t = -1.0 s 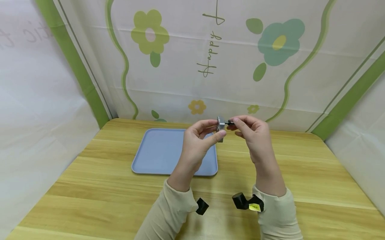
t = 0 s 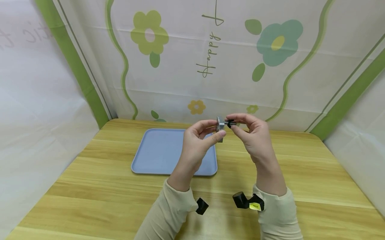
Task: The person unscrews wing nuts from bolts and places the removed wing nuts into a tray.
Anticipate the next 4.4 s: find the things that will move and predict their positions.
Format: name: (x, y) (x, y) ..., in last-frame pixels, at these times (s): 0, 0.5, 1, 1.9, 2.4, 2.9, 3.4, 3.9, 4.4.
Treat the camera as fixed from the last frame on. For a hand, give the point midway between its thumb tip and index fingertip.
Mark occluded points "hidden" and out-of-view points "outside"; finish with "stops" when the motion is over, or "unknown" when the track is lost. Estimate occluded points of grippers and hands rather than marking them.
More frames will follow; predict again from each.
right hand: (229, 121) (240, 115) (235, 118) (231, 120) (229, 121) (238, 116) (236, 117) (233, 119) (231, 119)

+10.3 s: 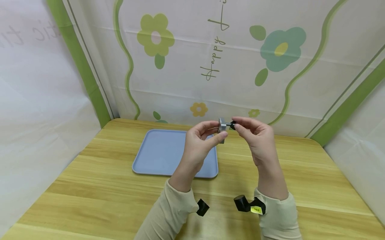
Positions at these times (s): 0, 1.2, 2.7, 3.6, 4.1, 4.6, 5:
right hand: (234, 122) (243, 118) (234, 122) (233, 122) (239, 119) (240, 119) (237, 121)

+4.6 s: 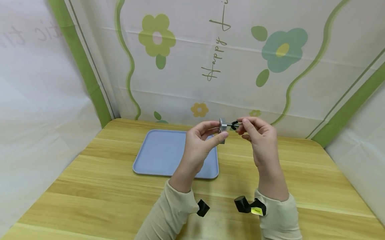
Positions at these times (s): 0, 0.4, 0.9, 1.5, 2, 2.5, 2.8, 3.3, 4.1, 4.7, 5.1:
right hand: (242, 120) (238, 122) (234, 123) (233, 125) (244, 119) (243, 121) (240, 122) (236, 123) (235, 123) (244, 119) (243, 120)

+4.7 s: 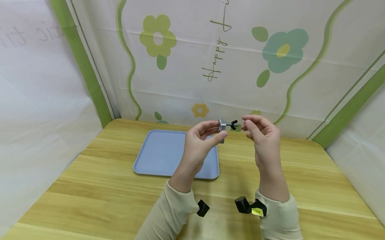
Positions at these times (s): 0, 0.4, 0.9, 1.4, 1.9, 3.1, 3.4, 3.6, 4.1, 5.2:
right hand: (244, 119) (243, 120) (238, 123) (235, 123) (236, 125) (240, 122) (238, 123) (237, 123) (236, 123) (246, 119)

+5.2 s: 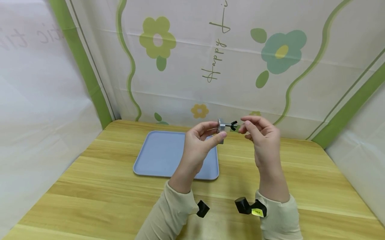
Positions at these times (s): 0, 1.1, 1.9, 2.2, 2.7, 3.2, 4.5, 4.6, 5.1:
right hand: (245, 120) (235, 124) (235, 124) (239, 122) (243, 120) (239, 123) (237, 123) (240, 121) (241, 121)

